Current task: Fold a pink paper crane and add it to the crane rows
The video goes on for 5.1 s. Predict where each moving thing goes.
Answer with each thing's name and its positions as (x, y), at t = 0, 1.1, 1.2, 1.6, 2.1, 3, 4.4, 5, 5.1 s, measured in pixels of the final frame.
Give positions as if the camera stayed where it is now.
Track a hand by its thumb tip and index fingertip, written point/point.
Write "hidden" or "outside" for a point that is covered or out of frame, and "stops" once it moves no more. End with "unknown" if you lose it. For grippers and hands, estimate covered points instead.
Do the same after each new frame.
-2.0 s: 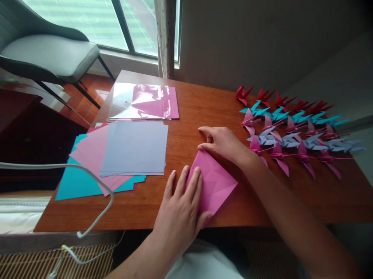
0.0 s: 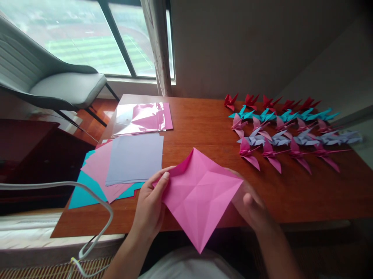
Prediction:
pink origami paper: (200, 195) (203, 195) (203, 197) (204, 197) (204, 196) (200, 188) (203, 195) stops
left hand: (174, 173)/(175, 166) (181, 209)/(187, 177) (182, 217)/(187, 178) (190, 226)/(190, 177) (187, 211)/(192, 187) (184, 187)/(191, 184) (190, 205)/(182, 174) (189, 207)/(187, 178) (190, 207)/(189, 178)
right hand: (244, 195)/(221, 175) (219, 193)/(213, 173) (221, 193)/(212, 174) (223, 194)/(214, 174) (220, 192)/(213, 169) (212, 195)/(213, 175) (219, 199)/(215, 174) (217, 202)/(214, 176) (215, 202)/(213, 176)

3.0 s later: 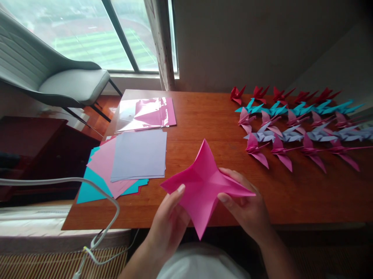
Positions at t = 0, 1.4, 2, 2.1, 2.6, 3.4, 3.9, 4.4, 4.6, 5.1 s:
pink origami paper: (204, 186) (208, 193) (208, 193) (208, 193) (205, 185) (208, 191) (208, 192) (211, 196) (212, 196) (210, 193)
left hand: (188, 185)/(195, 182) (194, 204)/(186, 172) (193, 206)/(191, 175) (194, 205)/(193, 176) (191, 198)/(193, 172) (192, 201)/(197, 176) (197, 204)/(203, 179) (201, 209)/(204, 182) (201, 207)/(204, 182) (198, 202)/(203, 182)
right hand: (217, 194)/(218, 172) (224, 199)/(220, 172) (222, 201)/(219, 174) (220, 201)/(218, 174) (227, 187)/(223, 178) (215, 203)/(214, 175) (215, 201)/(213, 182) (217, 199)/(215, 182) (216, 200)/(214, 183) (214, 203)/(211, 177)

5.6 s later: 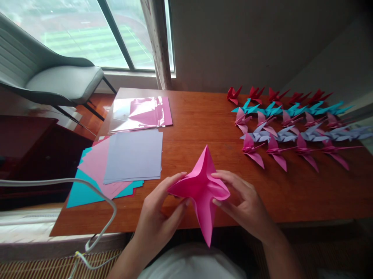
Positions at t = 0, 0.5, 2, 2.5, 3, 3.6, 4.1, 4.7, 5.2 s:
pink origami paper: (203, 191) (203, 191) (203, 193) (203, 198) (204, 200) (203, 195) (203, 197) (205, 196) (205, 193)
left hand: (186, 198)/(187, 175) (179, 200)/(184, 188) (193, 201)/(197, 179) (193, 200)/(200, 192) (197, 202)/(199, 196) (192, 196)/(195, 193) (201, 220)/(195, 185) (197, 211)/(209, 208) (196, 206)/(209, 206)
right hand: (212, 200)/(210, 178) (211, 202)/(209, 180) (210, 199)/(208, 180) (209, 201)/(206, 185) (209, 201)/(209, 188) (207, 191)/(204, 182) (207, 190)/(204, 179) (209, 196)/(205, 178) (208, 199)/(203, 173)

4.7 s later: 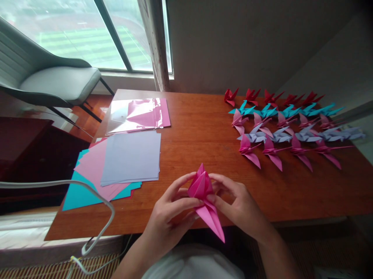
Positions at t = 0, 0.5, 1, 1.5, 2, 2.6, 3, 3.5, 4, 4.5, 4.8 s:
pink origami paper: (203, 197) (203, 194) (203, 194) (211, 216) (202, 194) (200, 184) (200, 182) (201, 181) (201, 183) (203, 190) (203, 190)
left hand: (195, 212)/(207, 208) (194, 207)/(207, 206) (197, 207)/(208, 204) (196, 227)/(209, 222) (197, 207)/(206, 205) (195, 191)/(189, 173) (203, 195)/(203, 191) (202, 192)/(203, 185) (194, 186)/(202, 195) (198, 189)/(203, 196) (201, 191)/(205, 197)
right hand: (207, 196)/(203, 179) (205, 199)/(201, 173) (206, 195)/(200, 172) (210, 212)/(207, 201) (215, 222)/(203, 185) (206, 188)/(203, 180) (206, 190)/(205, 182) (206, 192)/(207, 178) (216, 184)/(215, 176) (216, 178)/(212, 176) (217, 176)/(215, 179)

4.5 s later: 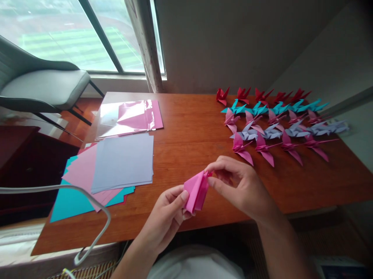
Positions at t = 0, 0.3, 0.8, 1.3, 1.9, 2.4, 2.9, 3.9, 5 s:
pink origami paper: (196, 191) (196, 191) (198, 192) (198, 192) (197, 183) (202, 186) (203, 201) (197, 183) (202, 193)
left hand: (191, 190)/(197, 197) (194, 192)/(199, 198) (196, 194)/(201, 197) (196, 196)/(199, 195) (195, 193)/(197, 187) (195, 196)/(199, 191) (199, 202)/(203, 206) (196, 195)/(197, 193) (199, 203)/(202, 209)
right hand: (209, 179)/(204, 177) (209, 177)/(207, 180) (212, 179)/(207, 180) (212, 178)/(210, 181) (204, 182)/(200, 179) (211, 185)/(212, 170) (195, 194)/(199, 197) (197, 193)/(197, 194) (202, 189)/(202, 192)

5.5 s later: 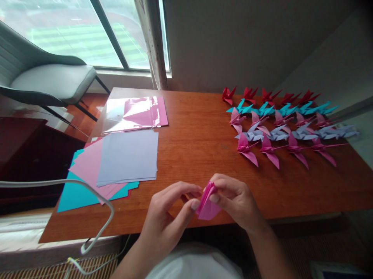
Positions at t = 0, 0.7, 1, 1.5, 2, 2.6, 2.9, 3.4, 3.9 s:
pink origami paper: (208, 202) (204, 214) (203, 213) (201, 209) (201, 207) (202, 201) (207, 192) (197, 181) (201, 179)
left hand: (199, 201)/(203, 197) (204, 192)/(206, 197) (204, 193)/(205, 196) (200, 189)/(201, 194) (198, 189)/(201, 193) (200, 189)/(202, 188) (206, 197)/(207, 203) (205, 193)/(204, 191) (202, 187)/(202, 195)
right hand: (208, 196)/(207, 199) (203, 207)/(200, 208) (201, 206)/(200, 208) (199, 203)/(200, 204) (198, 204)/(200, 202) (199, 195)/(202, 198) (206, 185)/(205, 187) (203, 188)/(203, 194) (204, 188)/(204, 192)

